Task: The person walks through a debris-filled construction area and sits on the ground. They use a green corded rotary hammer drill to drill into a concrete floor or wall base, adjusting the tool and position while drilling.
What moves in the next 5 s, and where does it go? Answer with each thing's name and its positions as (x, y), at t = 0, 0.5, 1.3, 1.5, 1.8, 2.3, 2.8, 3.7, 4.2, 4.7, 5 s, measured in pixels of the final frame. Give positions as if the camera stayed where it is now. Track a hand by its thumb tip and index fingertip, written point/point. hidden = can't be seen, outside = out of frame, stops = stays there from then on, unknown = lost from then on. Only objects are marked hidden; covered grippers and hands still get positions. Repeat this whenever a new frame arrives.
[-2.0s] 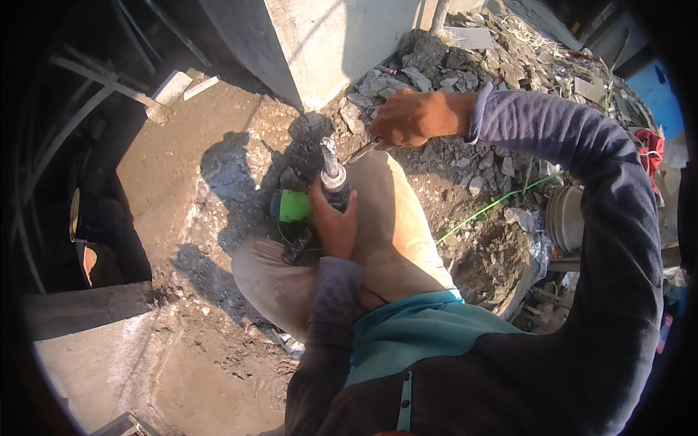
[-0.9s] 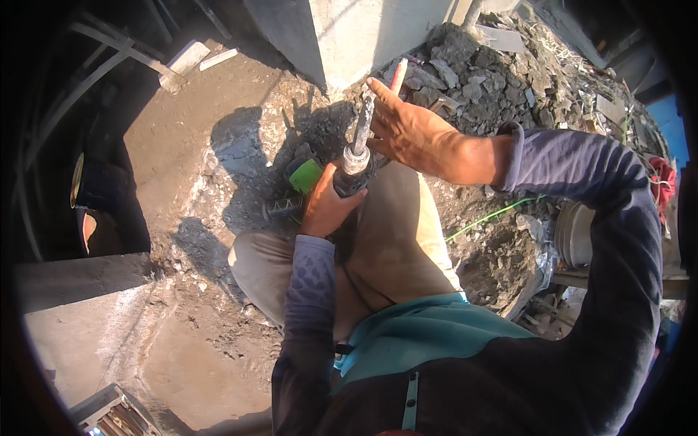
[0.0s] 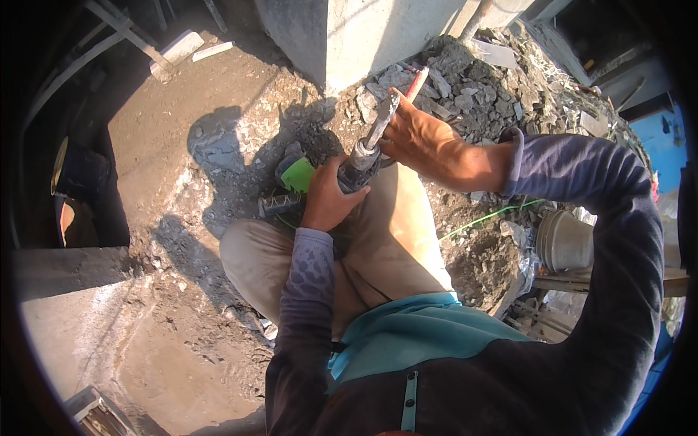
red-handled pliers: (400, 118) (400, 133) (404, 159) (412, 140) (397, 133) (398, 133) (405, 146) (398, 135) (420, 165) (403, 258) (407, 260)
left hand: (365, 189)/(346, 158) (366, 188)/(347, 158) (366, 186)/(349, 157) (368, 186)/(350, 156) (368, 187)/(349, 157) (367, 188)/(348, 158) (366, 189)/(349, 158) (366, 189)/(348, 159) (365, 191)/(347, 159) (357, 201)/(343, 163) (356, 201)/(342, 162)
right hand: (405, 149)/(379, 135) (416, 145)/(397, 129) (427, 162)/(409, 145) (424, 154)/(396, 145) (419, 147)/(391, 142) (421, 147)/(398, 143) (420, 154)/(398, 139) (418, 151)/(392, 144) (429, 170)/(403, 156) (413, 258)/(392, 228) (377, 181)/(366, 165)

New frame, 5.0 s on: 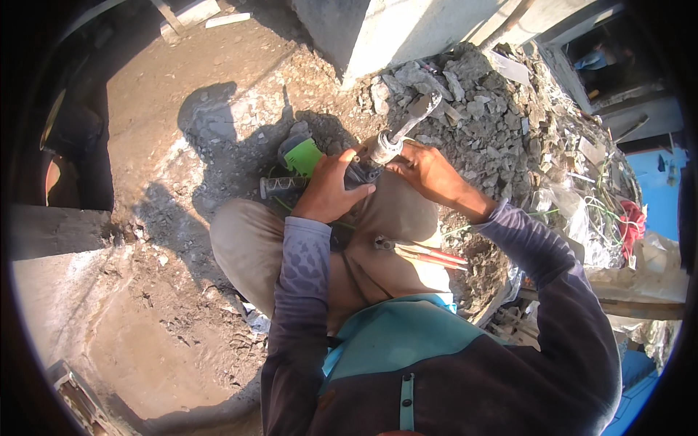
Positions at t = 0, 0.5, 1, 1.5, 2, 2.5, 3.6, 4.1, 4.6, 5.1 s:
red-handled pliers: (419, 252) (419, 252) (413, 255) (442, 230) (439, 156) (425, 133) (427, 142) (428, 152) (430, 145) (421, 140)
right hand: (394, 169)/(385, 152) (388, 171)/(379, 153) (409, 230)/(416, 204) (442, 248)/(440, 250) (464, 158)/(419, 153) (451, 142)/(406, 144) (443, 140)/(417, 126) (444, 152)/(437, 133) (450, 151)/(408, 131) (444, 130)/(403, 127)

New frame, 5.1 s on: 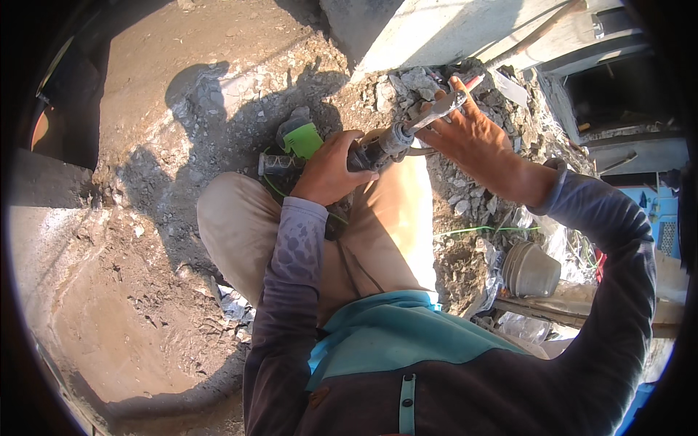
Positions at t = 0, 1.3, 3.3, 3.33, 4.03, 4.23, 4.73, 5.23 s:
red-handled pliers: (436, 135) (438, 173) (434, 142) (433, 142) (433, 141) (436, 149) (440, 163) (437, 141)
left hand: (373, 174)/(358, 132) (372, 176)/(360, 140) stops
right hand: (454, 132)/(417, 122) (455, 166)/(420, 153) (449, 150)/(426, 125) (450, 151)/(425, 124) (454, 148)/(425, 122) (453, 154)/(443, 131) (453, 174)/(441, 151) (450, 149)/(413, 124)

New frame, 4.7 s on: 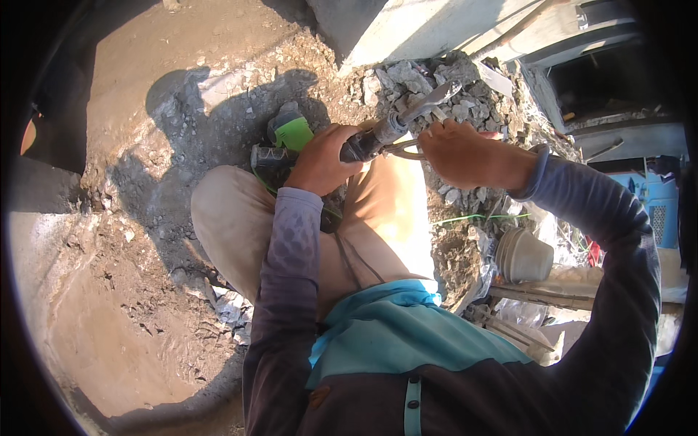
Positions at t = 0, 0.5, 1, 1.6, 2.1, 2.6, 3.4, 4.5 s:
red-handled pliers: (432, 149) (429, 128) (426, 128) (426, 128) (428, 137) (431, 147) (424, 128) (426, 138)
left hand: (360, 164)/(357, 131) (360, 166)/(353, 130) (361, 166)/(354, 130) (361, 166)/(354, 131) (358, 166)/(354, 130) (355, 168)/(353, 133) (365, 167)/(349, 131) (372, 172)/(358, 133)
right hand: (446, 160)/(432, 138) (442, 135)/(405, 112) (439, 139)/(409, 113) (442, 138)/(417, 114) (443, 147)/(431, 121) (440, 152)/(434, 135) (431, 126)/(398, 112) (439, 147)/(419, 125)

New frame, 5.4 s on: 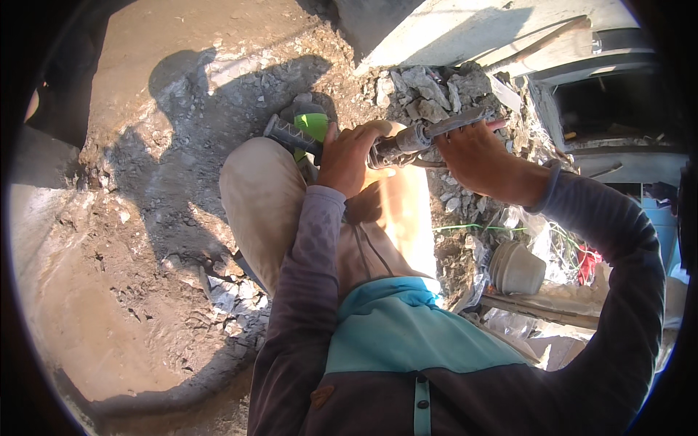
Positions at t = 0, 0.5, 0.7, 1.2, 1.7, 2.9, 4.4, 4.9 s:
green corded rotary hammer drill: (346, 146) (349, 149) (350, 149) (348, 151) (329, 163) (293, 188) (281, 198) (280, 201)
red-handled pliers: (444, 155) (450, 168) (450, 172) (445, 182) (456, 205) (435, 291) (286, 283) (290, 287)
left hand: (389, 161)/(383, 131) (381, 155)/(381, 137) (385, 162)/(383, 137) (377, 151)/(383, 141) (375, 187)/(371, 153) (299, 242)/(308, 191) (264, 221)/(256, 214) (262, 225)/(256, 213)
right hand: (454, 159)/(445, 131) (453, 172)/(454, 154) (455, 178)/(456, 161) (458, 196)/(455, 182) (467, 219)/(443, 207) (423, 283)/(418, 288) (281, 278)/(267, 277) (280, 278)/(269, 280)

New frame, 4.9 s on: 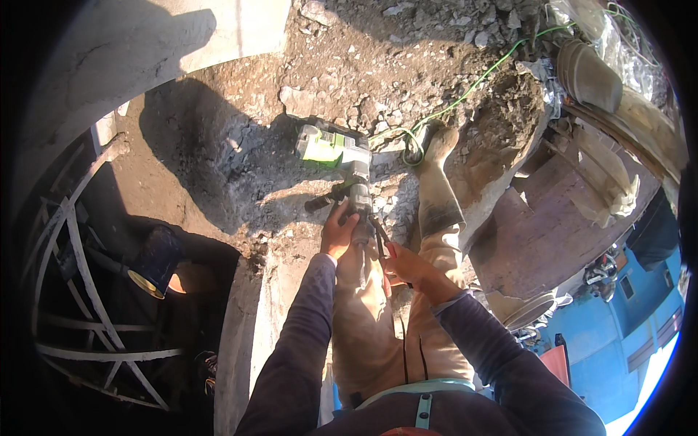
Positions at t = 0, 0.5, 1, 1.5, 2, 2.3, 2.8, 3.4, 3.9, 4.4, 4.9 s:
red-handled pliers: (385, 253) (386, 249) (385, 247) (385, 245) (406, 246) (408, 237) (414, 242) (398, 239) (393, 240) (388, 239) (386, 245)
left hand: (356, 214)/(347, 198) (359, 214)/(350, 198) (361, 214)/(351, 198) (361, 212)/(353, 197) (348, 215)/(342, 207) (410, 271)/(407, 260) (410, 230)/(418, 229) (393, 243)/(397, 240) (390, 245)/(393, 237) (389, 245)/(390, 230) (372, 241)/(377, 230)
right hand: (377, 260)/(376, 252) (380, 259)/(378, 251) (369, 248)/(371, 249) (377, 256)/(379, 251) (405, 256)/(402, 242) (421, 253)/(409, 233) (420, 247)/(419, 233) (409, 232)/(409, 239) (407, 244)/(405, 247) (399, 260)/(392, 250) (394, 250)/(389, 259)

